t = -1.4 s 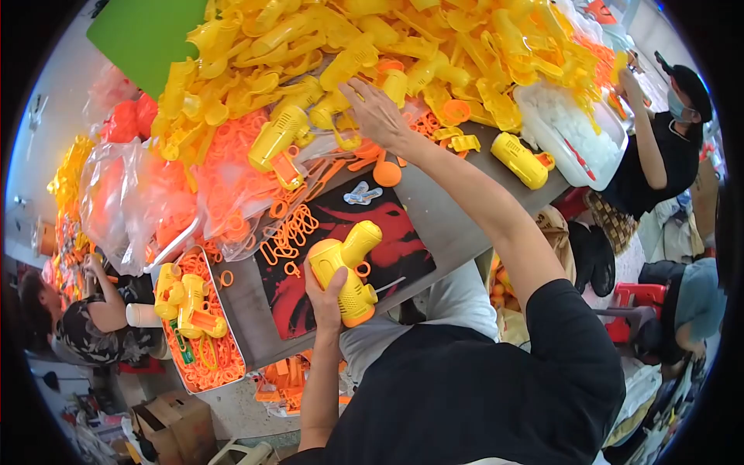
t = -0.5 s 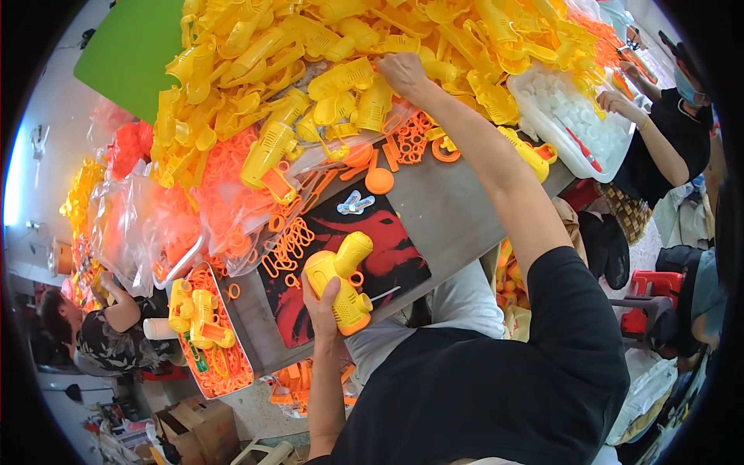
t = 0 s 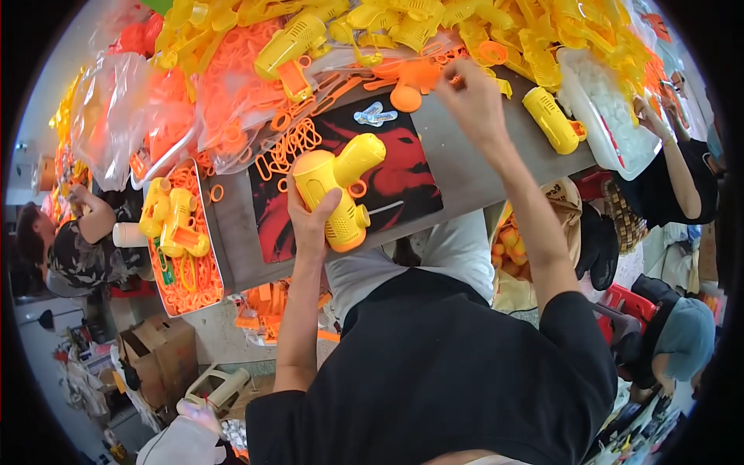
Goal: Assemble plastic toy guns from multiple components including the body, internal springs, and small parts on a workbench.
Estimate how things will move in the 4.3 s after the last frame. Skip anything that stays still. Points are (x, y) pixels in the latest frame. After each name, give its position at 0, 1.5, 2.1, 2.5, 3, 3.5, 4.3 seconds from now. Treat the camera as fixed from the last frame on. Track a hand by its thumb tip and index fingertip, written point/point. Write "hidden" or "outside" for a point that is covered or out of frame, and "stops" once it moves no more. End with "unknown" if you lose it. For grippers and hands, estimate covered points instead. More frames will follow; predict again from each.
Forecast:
yellow toy gun: (332, 193) (283, 258) (282, 263) (288, 242) (277, 248) (304, 225) (359, 235)
large orange dome cap: (428, 77) (427, 117) stops
small orange cap: hidden hidden hidden (357, 149) (339, 146) (356, 184) hidden
left hand: (337, 190)/(311, 160) (290, 255)/(255, 234) (289, 263)/(252, 242) (292, 241)/(257, 219) (284, 246)/(241, 227) (320, 234)/(267, 196) (368, 250)/(367, 209)
right hand: (439, 80)/(448, 77) (262, 108)/(253, 99) (269, 134)/(271, 124) (356, 146)/(351, 135) (340, 154)/(340, 138) (353, 185)/(337, 176) (392, 205)/(382, 193)

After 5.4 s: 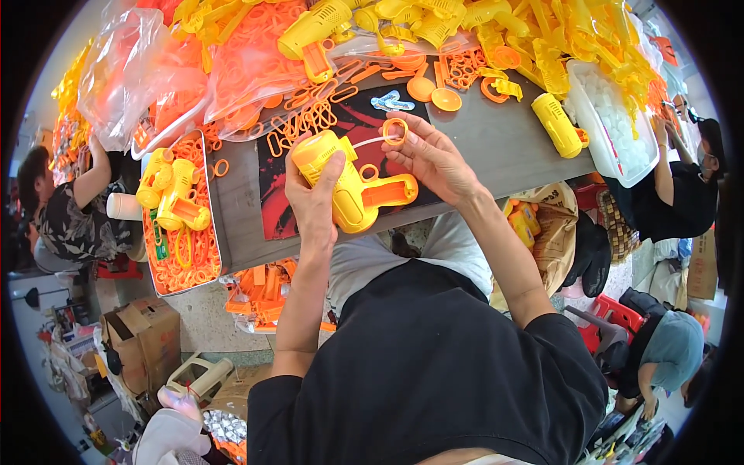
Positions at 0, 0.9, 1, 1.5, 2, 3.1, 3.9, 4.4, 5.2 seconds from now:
yellow toy gun: (346, 186) (356, 166) (352, 165) (336, 183) (342, 175) (361, 174) (382, 153) (368, 157) (362, 158)
small orange ring: (395, 131) (369, 164) (369, 167) hidden hidden hidden hidden hidden hidden
blue label sticker: hidden hidden hidden hidden hidden hidden (395, 98) (386, 130) (359, 153)
left hand: (339, 154)/(312, 135) (375, 167)/(314, 122) (376, 162)/(318, 128) (357, 173)/(337, 125) (333, 197)/(315, 166) (343, 169)/(340, 152) (386, 108)/(378, 84) (344, 163)/(337, 145) (351, 168)/(343, 156)
right hand: (411, 130)/(391, 117) (374, 165)/(360, 134) (371, 163)/(354, 140) (379, 114)/(373, 111) (365, 81)/(364, 75) (358, 151)/(360, 147) (409, 99)/(414, 99) (400, 118)/(402, 125) (373, 139)/(374, 126)

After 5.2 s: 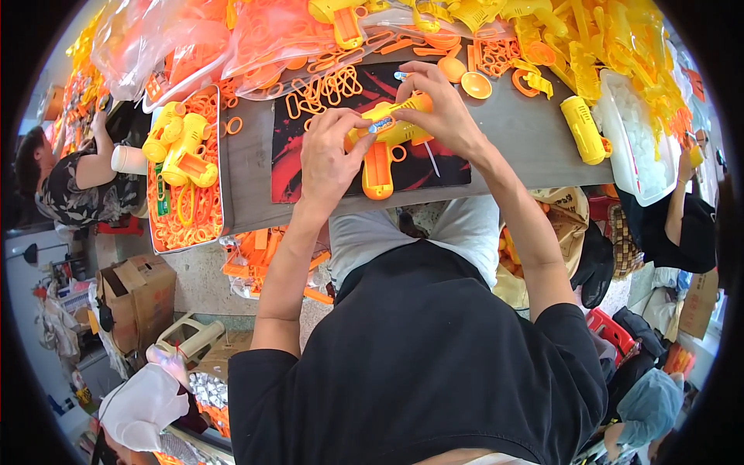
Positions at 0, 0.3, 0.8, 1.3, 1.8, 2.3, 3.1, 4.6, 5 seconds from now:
yellow toy gun: (384, 130) (377, 139) (383, 131) (384, 133) (382, 131) (369, 139) (373, 134) stops
left hand: (371, 138)/(364, 125) (374, 139)/(366, 124) (372, 146)/(375, 132) (372, 145)/(376, 133) (333, 152)/(320, 114) (363, 160)/(355, 114) (338, 103)/(341, 92) (397, 85)/(386, 76) (402, 93)/(400, 84)
right hand: (398, 112)/(400, 99) (400, 143)/(373, 132) (408, 113)/(393, 93) (386, 122)/(383, 105) (399, 151)/(388, 96) (414, 84)/(428, 83) (378, 112)/(382, 106) (420, 83)/(426, 71) (415, 77)/(417, 77)

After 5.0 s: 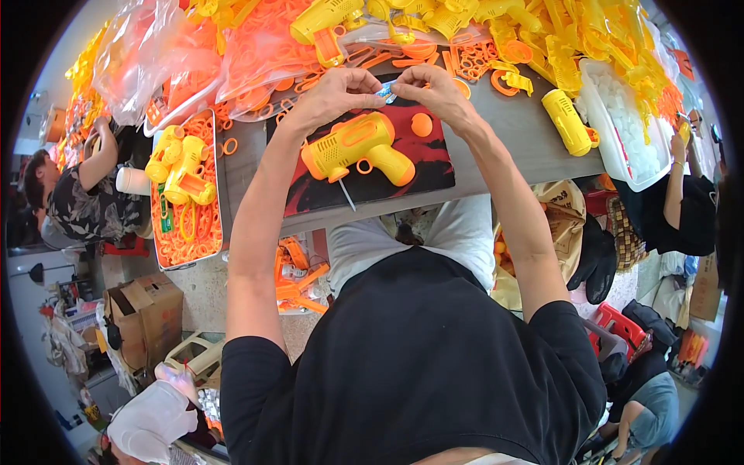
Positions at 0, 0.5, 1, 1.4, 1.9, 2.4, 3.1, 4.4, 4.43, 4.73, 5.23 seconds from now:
yellow toy gun: (355, 145) (367, 142) (366, 143) (367, 145) (365, 143) (368, 143) (524, 238) hidden hidden hidden hidden
yellow toy gun: (568, 122) (568, 122) (568, 122) (568, 122) (568, 122) (568, 122) (568, 122) (361, 147) (350, 147) (307, 160) (308, 149)
orange muzzle ring: (505, 83) (505, 83) (505, 83) (505, 83) (505, 83) (505, 83) (505, 83) (505, 83) (505, 83) (502, 83) (426, 111)
blue label sticker: (386, 90) (401, 115) (365, 133) (366, 133) (361, 136) (359, 135) (534, 244) hidden hidden hidden hidden
left hand: (382, 106)/(380, 97) (355, 147)/(346, 133) (356, 148)/(352, 132) (355, 146)/(348, 133) (358, 149)/(353, 133) (353, 152)/(358, 141) (449, 237)/(468, 179) (366, 146)/(349, 114) (355, 148)/(336, 116) (315, 161)/(292, 129) (336, 155)/(304, 115)
right hand: (393, 89)/(396, 89) (413, 109)/(423, 111) (384, 126)/(396, 125) (383, 126)/(379, 116) (376, 118)/(373, 112) (369, 131)/(368, 120) (529, 254)/(542, 233) (486, 146)/(494, 133) (495, 132)/(501, 120) (507, 88)/(512, 84) (422, 93)/(412, 99)

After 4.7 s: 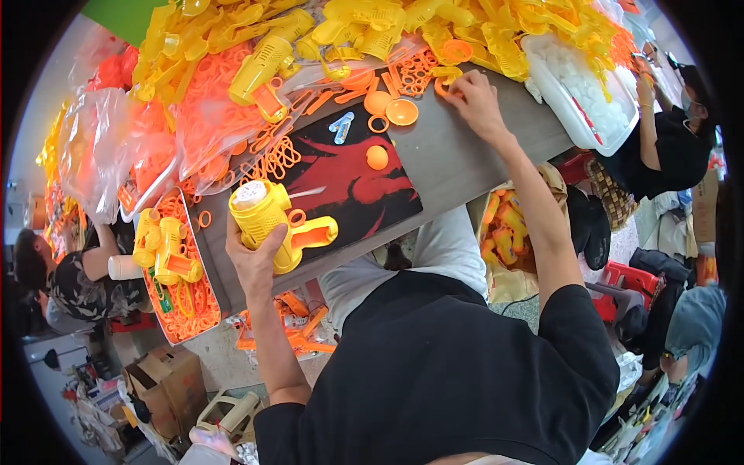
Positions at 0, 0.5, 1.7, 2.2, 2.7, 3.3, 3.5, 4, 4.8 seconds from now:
yellow toy gun: (274, 224) (272, 212) (347, 164) (336, 164) (338, 162) (334, 161) (354, 191) (357, 194) (303, 163)
orange muzzle ring: (446, 87) (374, 145) (363, 145) (355, 144) (354, 145) (352, 144) (374, 180) (370, 179) (255, 139)
yellow gun shell half: hidden hidden hidden hidden hidden hidden (363, 21) (363, 21) (377, 50)
left hand: (281, 223)/(253, 197) (298, 214)/(259, 182) (364, 192)/(345, 142) (360, 187)/(339, 136) (359, 188)/(339, 139) (357, 187)/(329, 111) (364, 210)/(354, 147) (368, 209)/(355, 146) (259, 159)/(284, 137)
right hand: (453, 90)/(457, 84) (366, 128)/(359, 134) (352, 145)/(342, 130) (336, 137)/(349, 133) (339, 148)/(338, 125) (339, 142)/(348, 127) (340, 149)/(337, 139) (335, 143)/(330, 158) (345, 88)/(340, 82)

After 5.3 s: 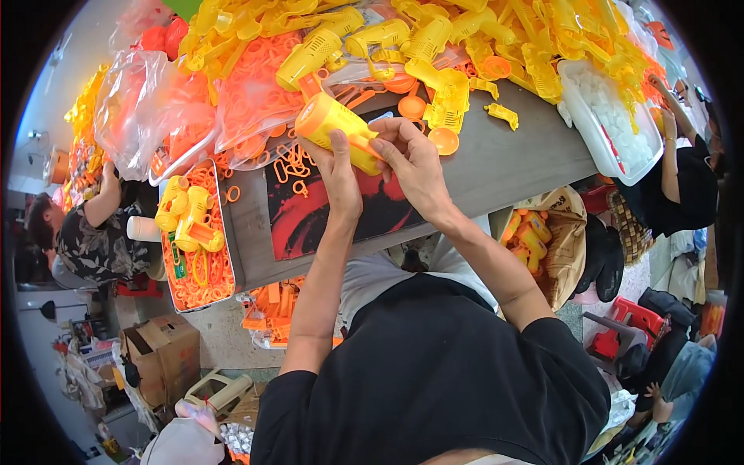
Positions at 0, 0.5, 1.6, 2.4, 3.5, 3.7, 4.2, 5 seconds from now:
yellow toy gun: (341, 134) (323, 141) (384, 175) (415, 204) (344, 192) (322, 197) (333, 191) (360, 202)
large orange dome cap: (443, 141) (443, 141) (391, 157) hidden (332, 180) (307, 186) (315, 174) (345, 174)
small orange cap: (411, 157) (411, 157) (411, 157) (411, 157) (411, 157) (411, 157) (391, 151) hidden
orange muzzle ring: (312, 115) (284, 123) hidden hidden hidden hidden (340, 246) (357, 263)
yellow gun shell half: (444, 93) (444, 93) (444, 93) (444, 93) (540, 121) (529, 116) stops
left hand: (332, 130)/(317, 118) (338, 144)/(299, 123) (396, 195)/(374, 151) (416, 224)/(412, 181) (356, 204)/(310, 169) (336, 205)/(291, 173) (342, 198)/(299, 162) (368, 200)/(338, 162)
right hand: (375, 143)/(370, 133) (343, 181)/(350, 124) (395, 131)/(389, 141) (386, 169)/(387, 175) (560, 131)/(570, 134) (461, 137)/(463, 123) (394, 131)/(379, 141) (377, 122)/(354, 158)

